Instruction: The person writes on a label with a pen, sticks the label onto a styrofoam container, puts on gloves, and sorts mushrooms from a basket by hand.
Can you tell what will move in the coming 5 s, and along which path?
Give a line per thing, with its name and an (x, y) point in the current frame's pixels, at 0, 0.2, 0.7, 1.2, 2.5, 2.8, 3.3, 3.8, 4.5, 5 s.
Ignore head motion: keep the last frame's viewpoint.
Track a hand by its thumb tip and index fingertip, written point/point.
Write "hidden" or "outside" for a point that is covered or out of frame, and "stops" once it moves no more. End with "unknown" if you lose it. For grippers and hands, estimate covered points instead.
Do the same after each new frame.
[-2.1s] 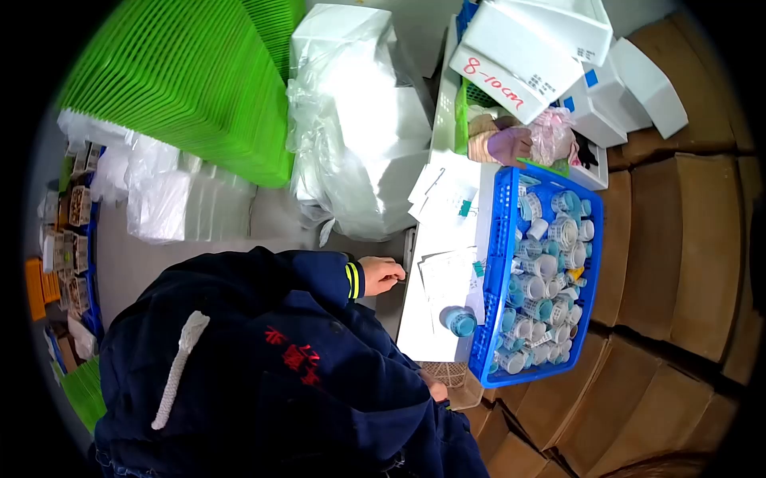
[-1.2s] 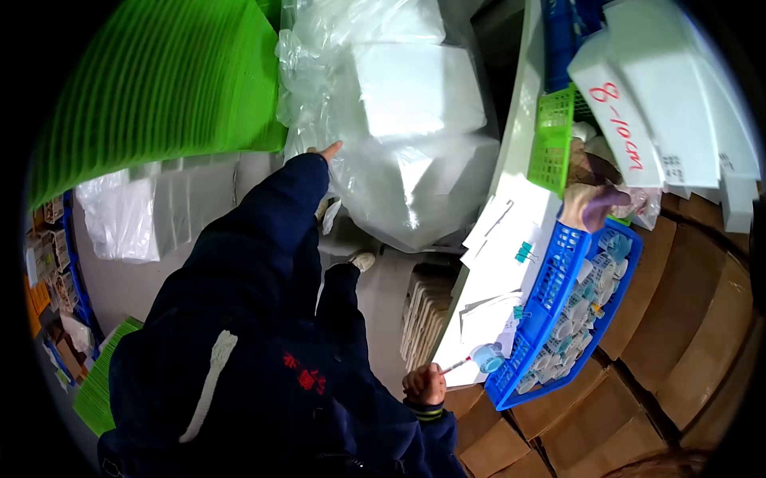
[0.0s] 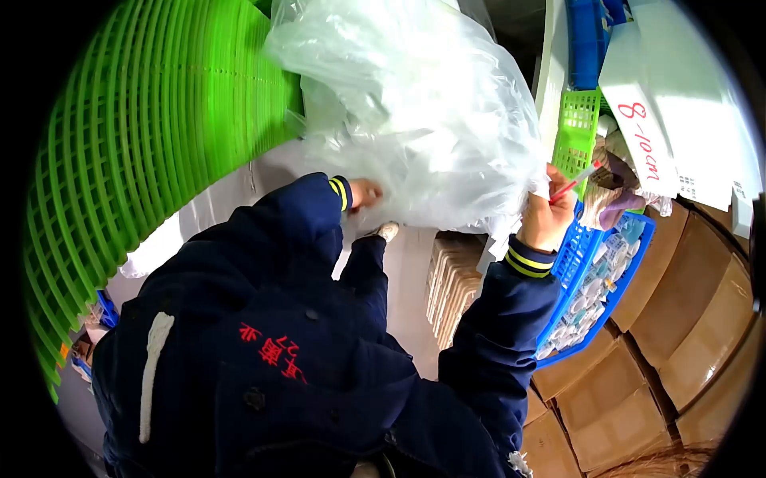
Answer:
red pen: (573, 183) (574, 182) (572, 173) (503, 130) hidden (534, 134) (554, 282) (509, 351) (410, 242) (435, 197)
large clear plastic bag: (419, 119) (422, 123) (421, 118) (401, 117) (391, 92) (431, 94) (510, 293) (510, 293) (382, 96) (406, 102)
white styrofoam box with lid: (425, 96) (425, 96) (425, 96) (425, 96) (452, 94) (384, 159) (558, 353) (619, 312) (614, 290) (614, 290)
left hand: (375, 200)/(376, 200) (386, 139)/(384, 146) (411, 145)/(407, 147) (376, 129)/(380, 128) (368, 100)/(374, 97) (317, 107)/(327, 100) (420, 431)/(477, 381) (602, 332)/(615, 335) (349, 157)/(351, 148) (416, 98)/(413, 92)
right hand: (534, 173)/(542, 164) (535, 171)/(539, 162) (528, 165)/(533, 154) (483, 142)/(484, 133) (475, 130)/(477, 131) (520, 143)/(519, 144) (536, 283)/(550, 272) (503, 349)/(505, 340) (402, 249)/(404, 230) (430, 208)/(430, 204)

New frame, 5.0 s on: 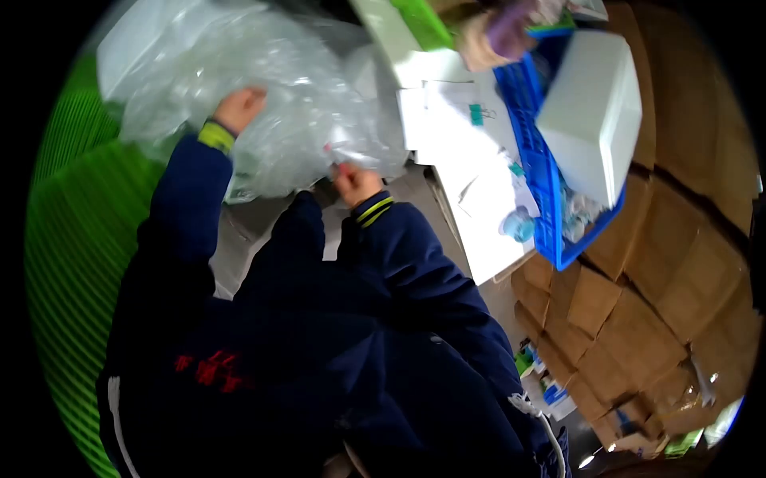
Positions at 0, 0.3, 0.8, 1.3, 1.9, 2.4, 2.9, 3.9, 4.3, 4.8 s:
red pen: (335, 160) (431, 237) (493, 292) (555, 321) (574, 292) (597, 221) (546, 201) (551, 227) (624, 213) (614, 181)
red pen cap: hidden (394, 248) (472, 286) (528, 259) (639, 193) (690, 143) (656, 104) (666, 139) (638, 172) (626, 156)
large clear plastic bag: (263, 108) (328, 134) stops
white styrofoam box with lid: (591, 114) (591, 114) (591, 114) (591, 114) (631, 131) (667, 84) (652, 69) (674, 102) (660, 128) (638, 134)
left hand: (262, 101)/(261, 97) (367, 213)/(368, 200) (465, 289)/(466, 281) (525, 264)/(527, 258) (641, 191)/(650, 185) (692, 136)/(705, 137) (665, 83)/(680, 102) (674, 124)/(685, 137) (643, 160)/(654, 163) (625, 158)/(628, 151)
right hand: (335, 173)/(338, 169) (428, 227)/(405, 238) (490, 279)/(479, 284) (561, 311)/(562, 300) (582, 274)/(582, 265) (597, 203)/(605, 196) (539, 193)/(558, 184) (549, 216)/(561, 212) (623, 206)/(628, 206) (613, 178)/(614, 172)

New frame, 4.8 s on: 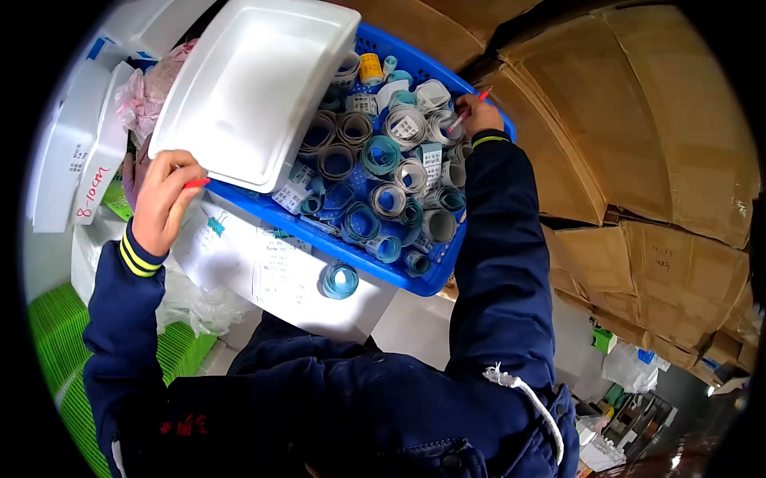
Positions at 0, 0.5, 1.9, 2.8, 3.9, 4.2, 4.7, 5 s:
red pen: (468, 111) (496, 105) (325, 363) (340, 356) (329, 362) (362, 362) (350, 446) (372, 469)
red pen cap: (197, 183) hidden (280, 353) hidden hidden hidden hidden hidden
white styrofoam box with lid: (257, 91) (222, 254) stops
roll of blue labels: hidden (461, 99) (304, 335) (308, 345) (292, 345) (289, 346) (335, 461) outside
scrap of white label backing paper: hidden hidden hidden (313, 330) (311, 363) (344, 349) (349, 435) (375, 463)
left hand: (193, 191)/(196, 174) (233, 258)/(241, 250) (282, 333)/(289, 348) (300, 352)/(301, 345) (293, 353)/(291, 352) (283, 343)/(284, 343) (340, 461)/(334, 454) outside
right hand: (462, 111)/(459, 101) (481, 98)/(484, 90) (312, 355)/(323, 336) (316, 352)/(331, 335) (317, 345)/(320, 343) (361, 347)/(369, 341) (347, 441)/(352, 430) (371, 466)/(373, 462)

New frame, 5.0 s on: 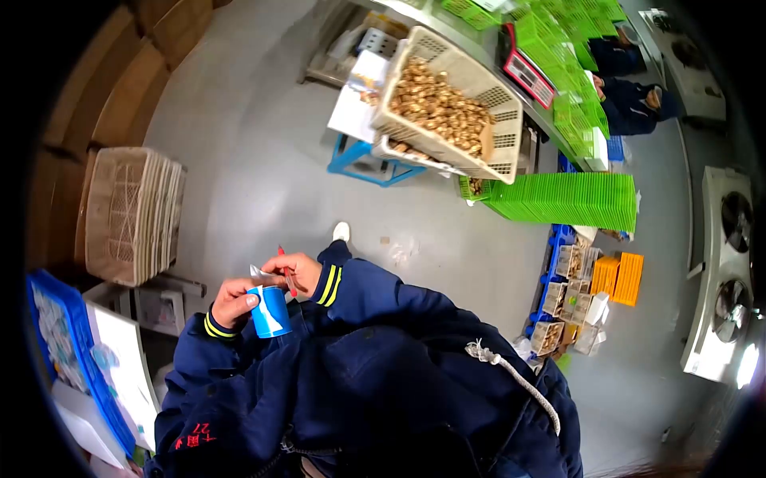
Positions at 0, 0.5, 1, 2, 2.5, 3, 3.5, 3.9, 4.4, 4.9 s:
red pen: (287, 271) (538, 184) (522, 177) (479, 159) (254, 318) (126, 328) (124, 334) (117, 342) (128, 328) (129, 331)
red pen cap: hidden hidden hidden hidden hidden (162, 363) (157, 355) stops
roll of blue labels: (270, 311) (456, 214) (510, 127) (427, 174) (262, 351) (144, 348) (141, 342) stops
scrap of white label backing paper: (261, 274) (545, 173) (498, 141) hidden hidden hidden hidden hidden hidden hidden
left hand: (256, 296)/(263, 301) (454, 196)/(447, 208) (509, 109)/(505, 119) (430, 193)/(424, 183) (273, 363)/(268, 355) (154, 350)/(142, 358) (147, 345)/(141, 341) stops
right hand: (268, 281)/(260, 276) (545, 179)/(544, 178) (500, 142)/(500, 143) (460, 170)/(456, 146) (264, 349)/(228, 329) (136, 340)/(124, 342) (129, 340)/(121, 346) (109, 341)/(118, 344) (131, 338)/(126, 333) (132, 339)/(129, 336)

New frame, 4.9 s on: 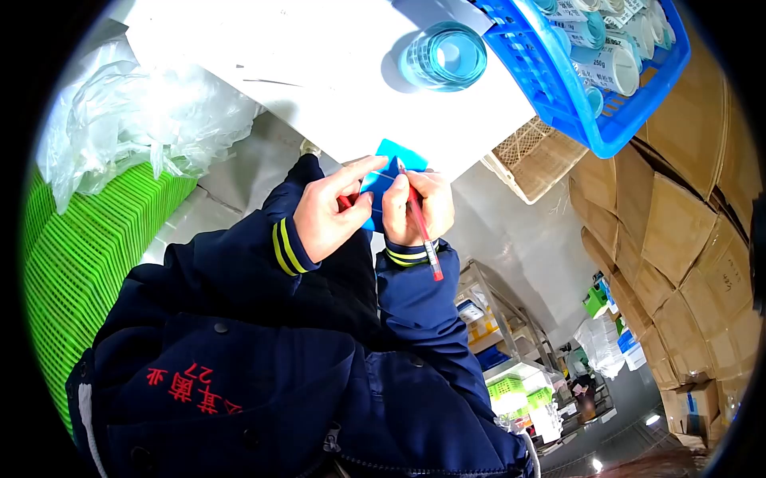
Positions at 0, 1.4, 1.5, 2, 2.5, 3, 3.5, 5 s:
red pen: (420, 221) (422, 228) (422, 228) (422, 228) (425, 226) (434, 233) (422, 250) (425, 245)
right hand: (400, 175)/(409, 176) (405, 180)/(412, 183) (406, 180)/(412, 184) (405, 180)/(410, 184) (415, 181)/(420, 184) (418, 187)/(425, 191) (407, 200)/(419, 206) (409, 196)/(420, 203)

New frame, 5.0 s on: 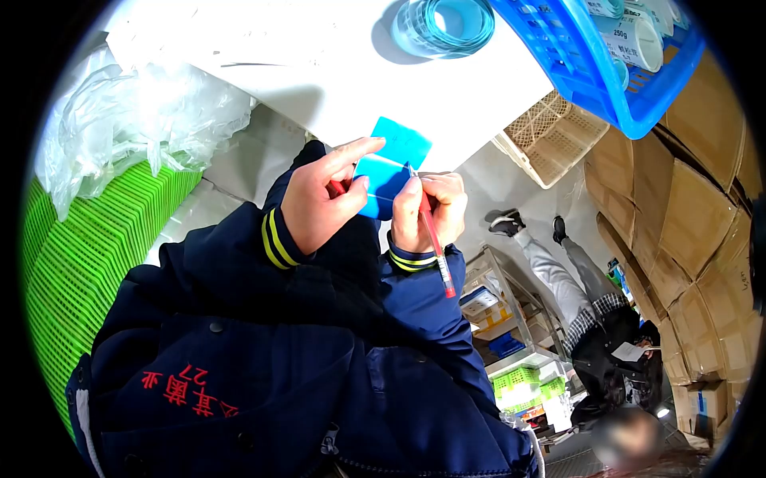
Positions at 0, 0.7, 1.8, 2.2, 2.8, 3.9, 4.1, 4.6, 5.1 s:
red pen: (431, 231) (433, 232) (451, 240) (481, 245) (406, 390) (443, 257) (449, 258) (438, 336) (421, 279)
red pen cap: (336, 188) (335, 187) (351, 189) (343, 191) (189, 273) hidden hidden (273, 193) (344, 210)
roll of blue labels: (388, 170) (387, 171) (399, 171) (399, 170) (331, 158) outside outside (367, 3) (367, 3)
left hand: (360, 187)/(378, 142) (360, 187)/(376, 142) (377, 189)/(395, 145) (372, 193)/(381, 142) (235, 273)/(191, 175) (366, 32)/(420, 2) (392, 52)/(445, 3) (300, 112)/(325, 88) (373, 138)/(381, 113)
right hand: (412, 177)/(425, 185) (412, 178)/(425, 183) (433, 183)/(444, 187) (465, 197)/(488, 199) (314, 358)/(331, 348) (410, 224)/(439, 182) (431, 232)/(458, 190) (397, 315)/(405, 294) (366, 273)/(393, 260)

